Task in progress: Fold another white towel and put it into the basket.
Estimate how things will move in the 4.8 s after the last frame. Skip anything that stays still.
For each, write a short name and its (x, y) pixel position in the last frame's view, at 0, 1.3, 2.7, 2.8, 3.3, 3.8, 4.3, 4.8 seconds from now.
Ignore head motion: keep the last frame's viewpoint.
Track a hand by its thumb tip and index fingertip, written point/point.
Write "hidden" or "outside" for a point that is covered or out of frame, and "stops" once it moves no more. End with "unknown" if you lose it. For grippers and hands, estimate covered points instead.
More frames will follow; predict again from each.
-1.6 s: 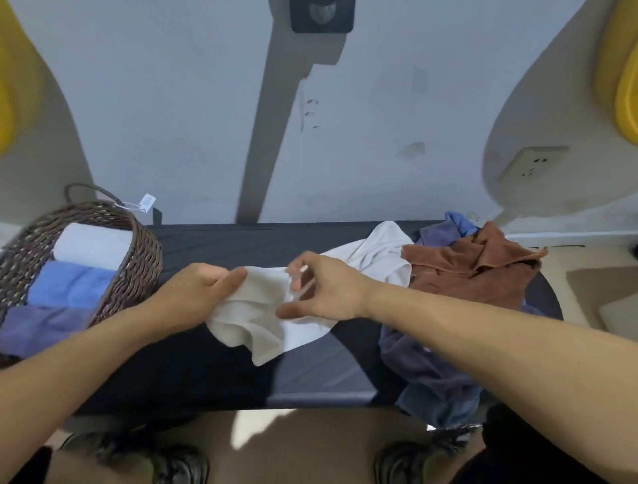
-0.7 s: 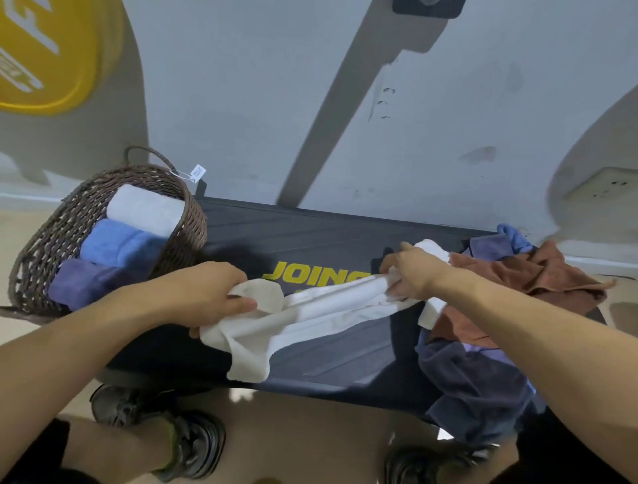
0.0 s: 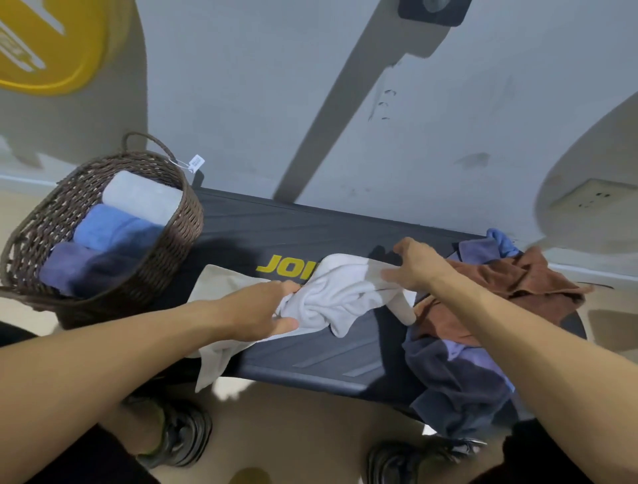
white towel: (302, 304) (287, 309) (299, 293) (304, 292) (301, 277) (291, 281) (295, 284) (309, 295)
left hand: (300, 323)/(306, 297) (328, 250)/(326, 263) (287, 254)/(278, 232) (303, 288)/(295, 277) (325, 318)/(313, 306) (242, 277)/(251, 281) (278, 280)/(278, 280) (271, 325)/(271, 316)
right hand: (387, 274)/(398, 254) (335, 278)/(334, 233) (368, 238)/(368, 222) (359, 267)/(360, 260) (311, 279)/(315, 287) (325, 287)/(341, 285) (360, 275)/(362, 273) (318, 334)/(351, 341)

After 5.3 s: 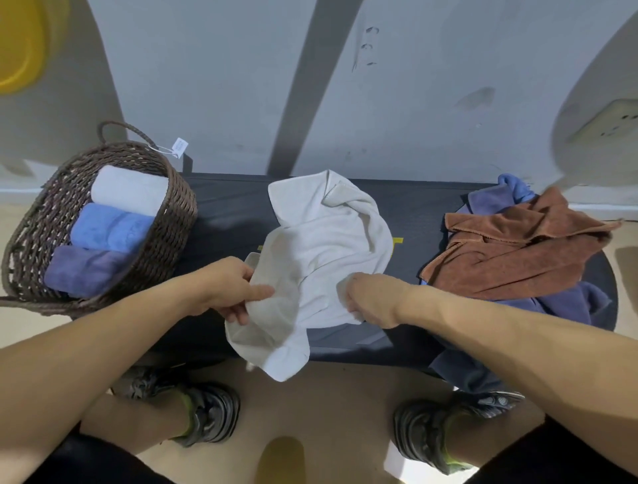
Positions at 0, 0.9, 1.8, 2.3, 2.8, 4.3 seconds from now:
white towel: (312, 267) (313, 273) (320, 268) (324, 264) (325, 262) (310, 249)
left hand: (272, 290)/(265, 299) (268, 274)/(250, 267) (255, 218)/(246, 232) (311, 352)/(310, 317) (287, 311)/(282, 294) (311, 179)/(295, 197)
right hand: (358, 308)/(357, 312) (365, 232)/(383, 233) (415, 203)/(422, 197) (333, 312)/(337, 303) (355, 302)/(359, 293) (321, 254)/(325, 260)

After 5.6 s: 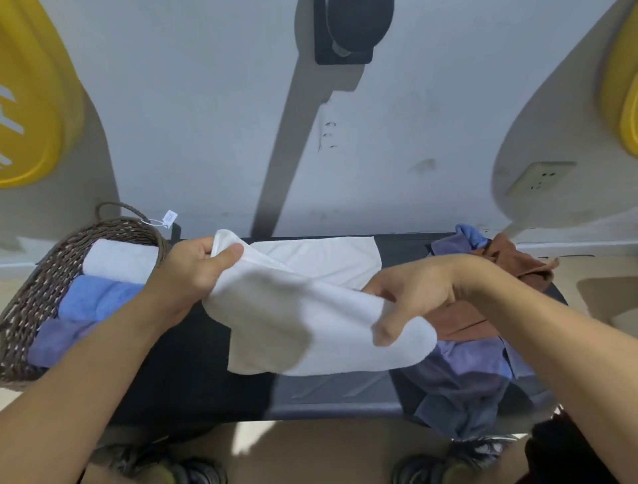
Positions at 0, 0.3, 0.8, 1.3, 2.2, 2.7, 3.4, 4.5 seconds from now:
white towel: (314, 314) (308, 297) (311, 301) (307, 304) (311, 338) (302, 334) (308, 339) (280, 333)
left hand: (242, 244)/(245, 263) (229, 238)/(234, 253) (255, 327)/(240, 325) (242, 343)/(232, 351) (243, 387)/(232, 398) (237, 404)/(219, 413) (235, 417)/(224, 424) (202, 406)/(199, 401)
right hand: (381, 343)/(363, 334) (361, 259)/(376, 253) (368, 319)/(375, 304) (359, 328)/(373, 323) (286, 309)/(277, 284) (258, 259)/(263, 267) (248, 273)/(254, 272) (238, 264)/(237, 251)

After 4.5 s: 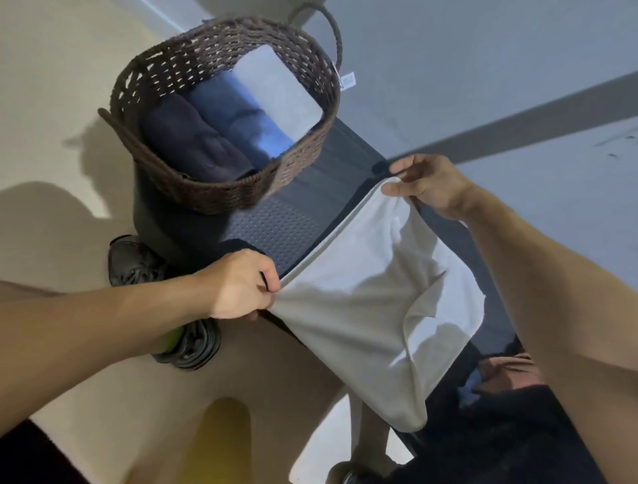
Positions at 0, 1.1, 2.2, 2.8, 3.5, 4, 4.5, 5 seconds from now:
white towel: (384, 294) (359, 290) (365, 307) (356, 297) stops
left hand: (268, 298)/(272, 294) (249, 279)/(240, 275) (287, 259)/(279, 251) (329, 269)/(363, 214) (325, 265)/(368, 211) (321, 261)/(367, 214) (321, 264)/(366, 213) (350, 246)/(366, 211)
right hand: (383, 193)/(392, 178) (407, 400)/(446, 417) (424, 365)/(427, 378) (449, 297)/(447, 296) (451, 279)/(453, 286) (448, 278)/(452, 274) (445, 277)/(449, 278) (441, 289)/(456, 276)

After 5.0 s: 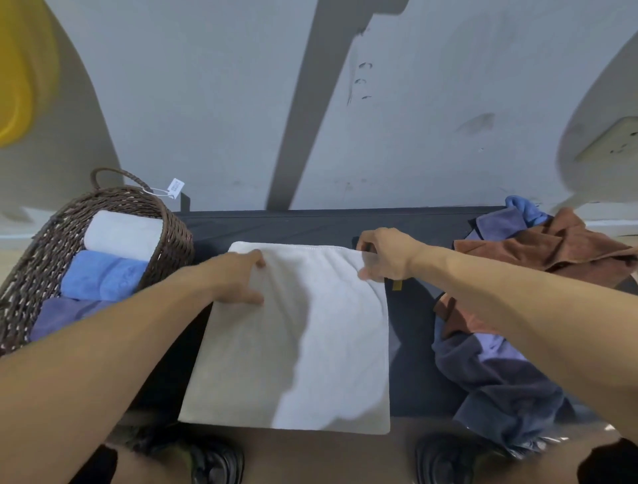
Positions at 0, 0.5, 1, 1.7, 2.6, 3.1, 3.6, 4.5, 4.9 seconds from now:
white towel: (297, 334) (295, 337) (293, 333) (304, 322) (305, 309) (304, 311) (305, 321) (303, 306) (303, 323)
left hand: (262, 298)/(261, 260) (247, 262)/(248, 245) (246, 256)/(242, 250) (246, 260)/(242, 252) (234, 231)/(225, 251) (228, 296)/(222, 302) (214, 404)/(207, 393) (222, 309)/(205, 323) (207, 303)/(203, 325)
right hand: (358, 274)/(362, 254) (356, 274)/(355, 258) (368, 269)/(384, 263) (368, 217)/(387, 240) (363, 252)/(387, 263) (378, 311)/(396, 322) (394, 369)/(404, 368) (375, 325)/(389, 326) (400, 313)/(403, 320)

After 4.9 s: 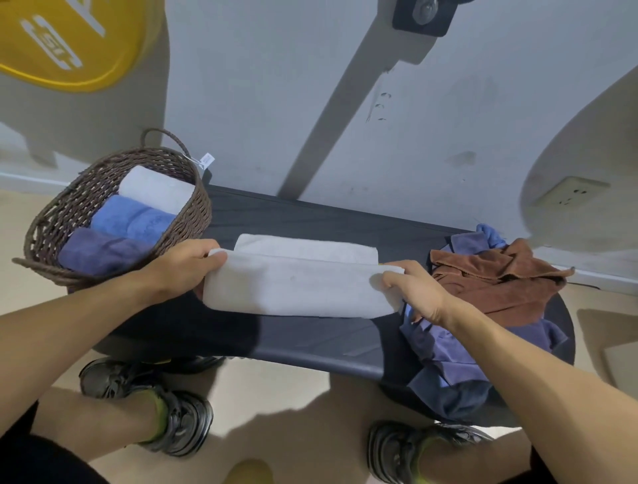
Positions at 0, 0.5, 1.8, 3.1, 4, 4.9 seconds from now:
white towel: (302, 280) (303, 293) (296, 302) (294, 309) (285, 306) (259, 303)
left hand: (224, 253)/(217, 269) (234, 269)/(229, 279) (228, 282)/(210, 289) (330, 311)/(325, 282) (331, 303)/(330, 277) (239, 301)/(233, 289)
right hand: (381, 282)/(381, 291) (371, 295)/(375, 303) (372, 292)/(383, 301) (354, 314)/(375, 309) (354, 284)/(363, 293) (278, 325)/(276, 305)

